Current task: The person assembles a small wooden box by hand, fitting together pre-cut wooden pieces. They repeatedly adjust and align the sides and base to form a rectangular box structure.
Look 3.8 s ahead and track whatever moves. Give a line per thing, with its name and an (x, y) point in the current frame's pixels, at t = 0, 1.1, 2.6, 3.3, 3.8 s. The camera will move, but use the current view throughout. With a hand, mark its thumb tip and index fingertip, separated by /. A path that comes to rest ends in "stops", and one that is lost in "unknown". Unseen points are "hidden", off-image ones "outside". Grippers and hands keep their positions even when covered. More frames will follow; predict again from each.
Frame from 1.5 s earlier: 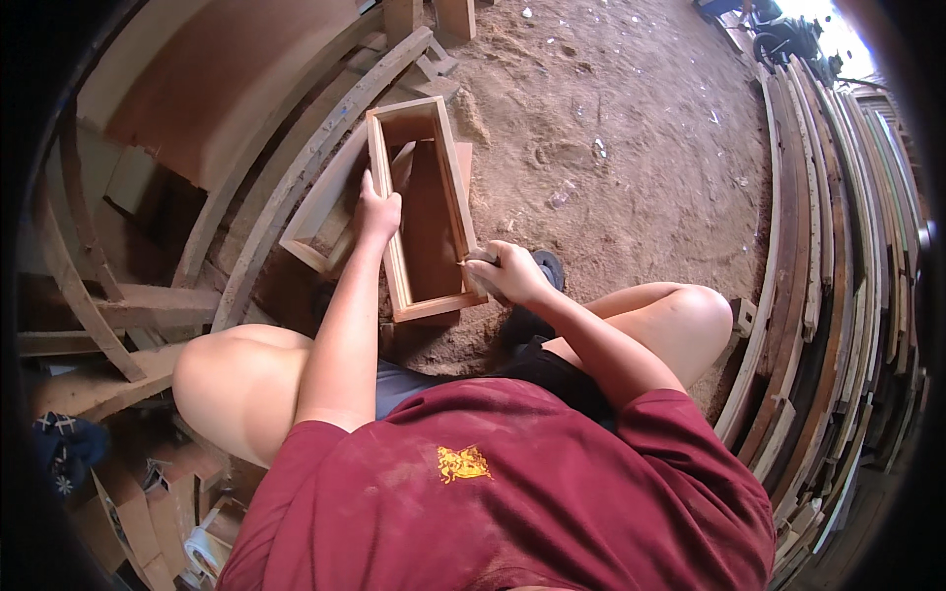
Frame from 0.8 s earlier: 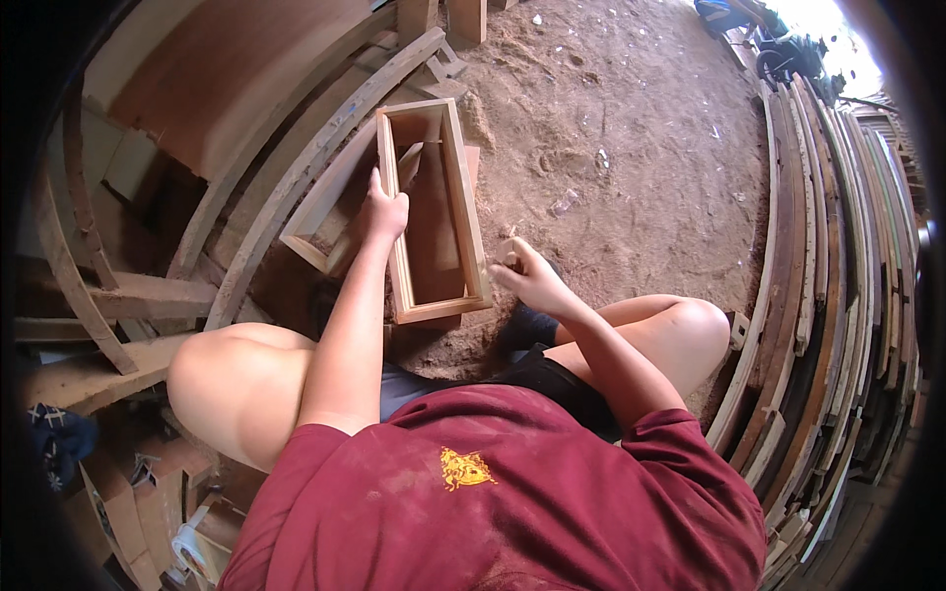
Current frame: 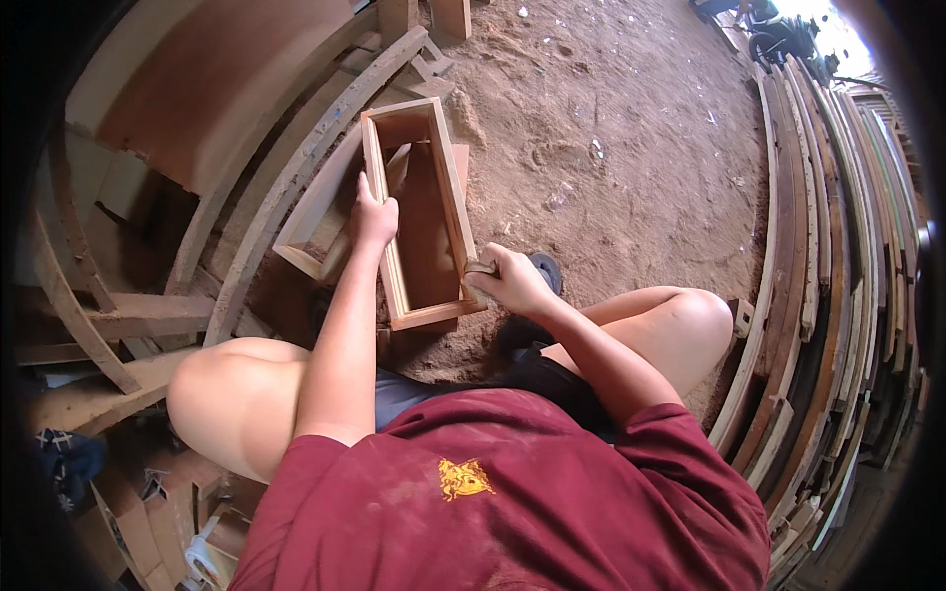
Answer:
folded piece of sandpaper: (479, 270) hidden (498, 286) stops
right hand: (471, 285)/(487, 276) (498, 350)/(483, 307) (485, 288)/(500, 281) (480, 288)/(498, 280) (480, 296)/(501, 286)

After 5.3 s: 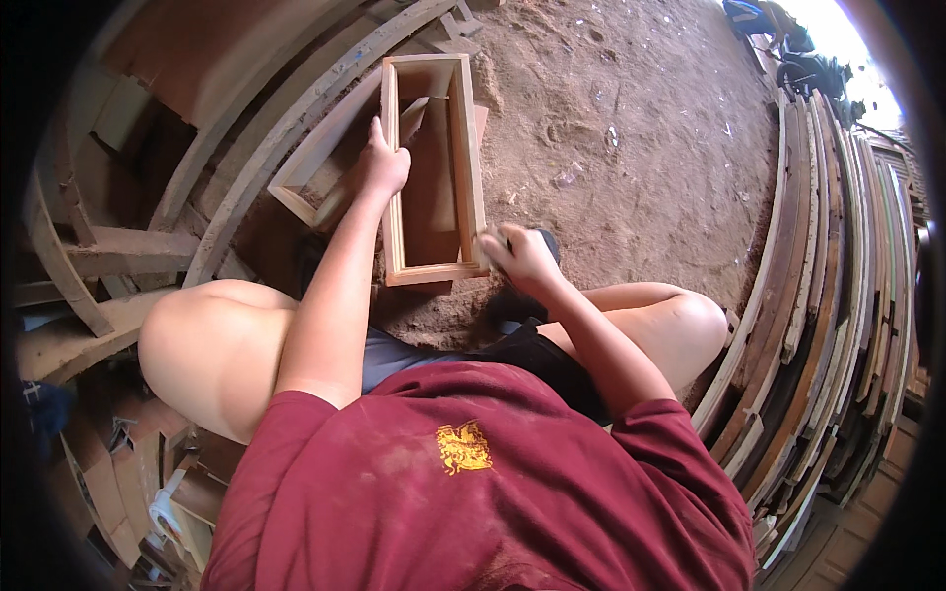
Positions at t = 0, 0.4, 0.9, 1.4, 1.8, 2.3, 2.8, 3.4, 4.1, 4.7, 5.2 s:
folded piece of sandpaper: (494, 241) (490, 237) (499, 259) (491, 249) (490, 254) (495, 264) (501, 264) (499, 256) (496, 250) stops
right hand: (484, 247)/(496, 250) (479, 245)/(495, 251) (486, 264)/(495, 263) (481, 258)/(490, 258) (485, 258)/(491, 256) (486, 276)/(491, 274) (490, 275)/(491, 270) (492, 266)/(496, 257) (489, 267)/(501, 257) (490, 262)/(510, 256) (494, 258)/(508, 250)

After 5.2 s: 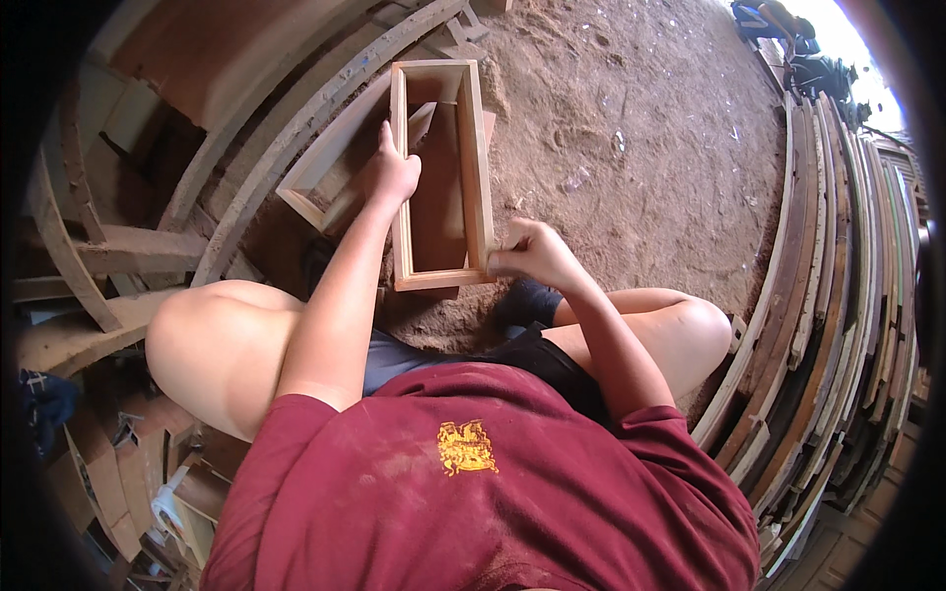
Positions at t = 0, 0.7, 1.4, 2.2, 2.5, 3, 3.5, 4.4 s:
right hand: (498, 263)/(512, 255) (498, 283)/(500, 267) (500, 252)/(512, 251) (497, 272)/(498, 265) (496, 278)/(497, 273) (497, 263)/(501, 259) (491, 271)/(497, 268) (493, 273)/(501, 267)

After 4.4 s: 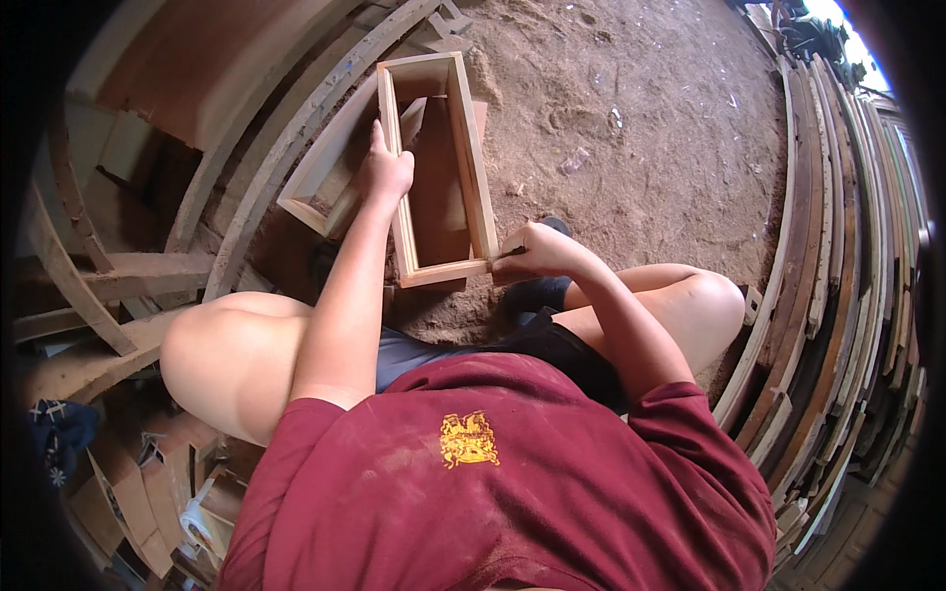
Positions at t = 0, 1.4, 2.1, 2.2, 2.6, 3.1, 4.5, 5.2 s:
right hand: (497, 261)/(505, 255) (494, 249)/(499, 242) (496, 255)/(504, 249) (495, 248)/(501, 242) (491, 249)/(496, 242) (490, 252)/(494, 248) (498, 239)/(509, 236) (501, 248)/(513, 252)

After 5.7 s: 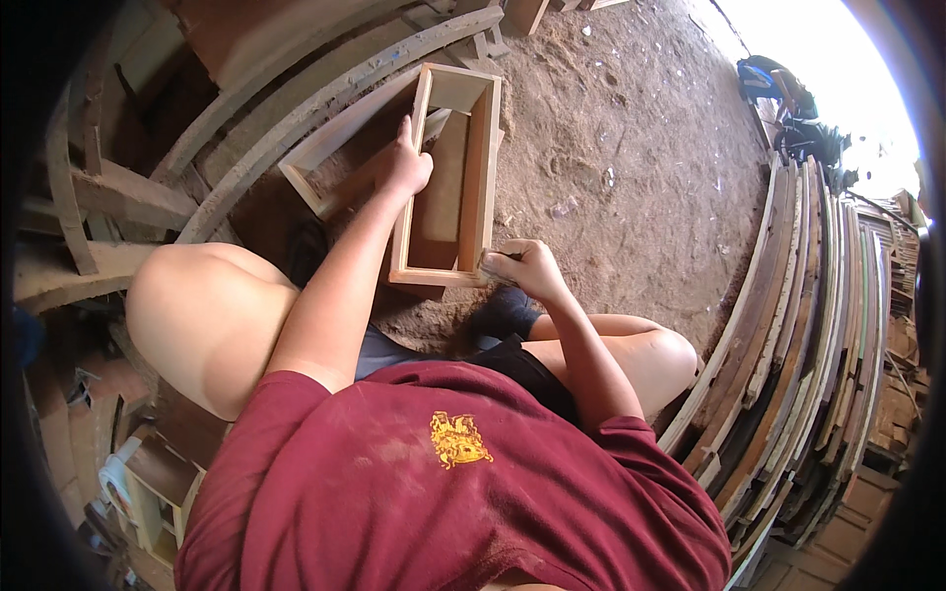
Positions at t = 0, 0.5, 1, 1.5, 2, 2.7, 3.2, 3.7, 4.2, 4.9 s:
folded piece of sandpaper: (497, 263) (525, 247) (507, 227) (501, 171) (504, 85) (503, 98) (501, 99) (506, 93) (505, 86) (510, 223)
right hand: (486, 276)/(495, 280) (523, 253)/(520, 253) (507, 219)/(509, 230) (498, 164)/(509, 177) (505, 83)/(518, 92) (504, 90)/(511, 103) (507, 94)/(512, 99) (503, 85)/(510, 96) (505, 78)/(512, 91) (507, 207)/(514, 215)

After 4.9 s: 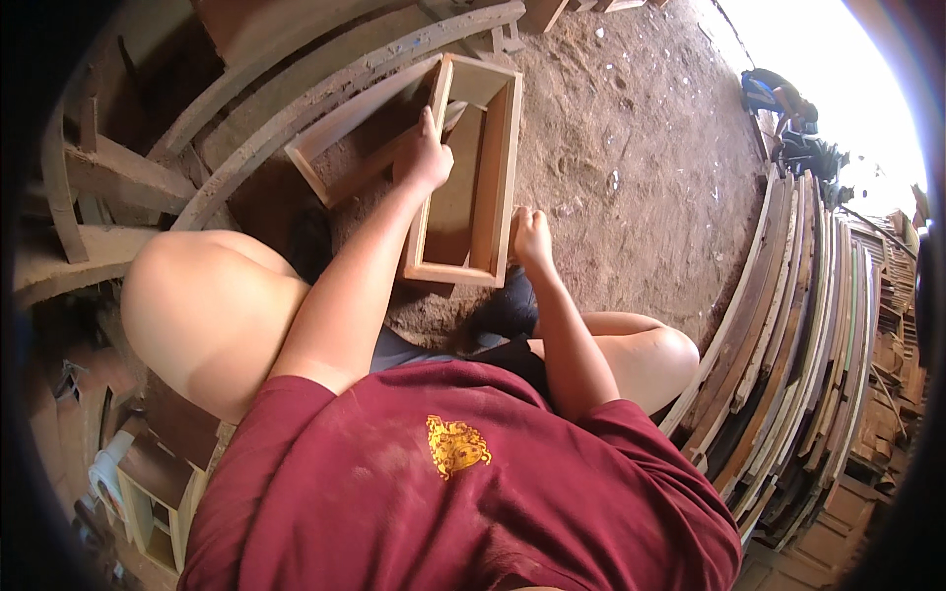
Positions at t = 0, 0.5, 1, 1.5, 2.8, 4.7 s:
folded piece of sandpaper: (519, 222) (504, 259) (508, 257) (509, 243) (503, 268) (505, 228)
right hand: (518, 205)/(523, 213) (499, 258)/(513, 262) (499, 257)/(512, 259) (502, 250)/(512, 255) (498, 270)/(507, 279) (502, 227)/(516, 232)

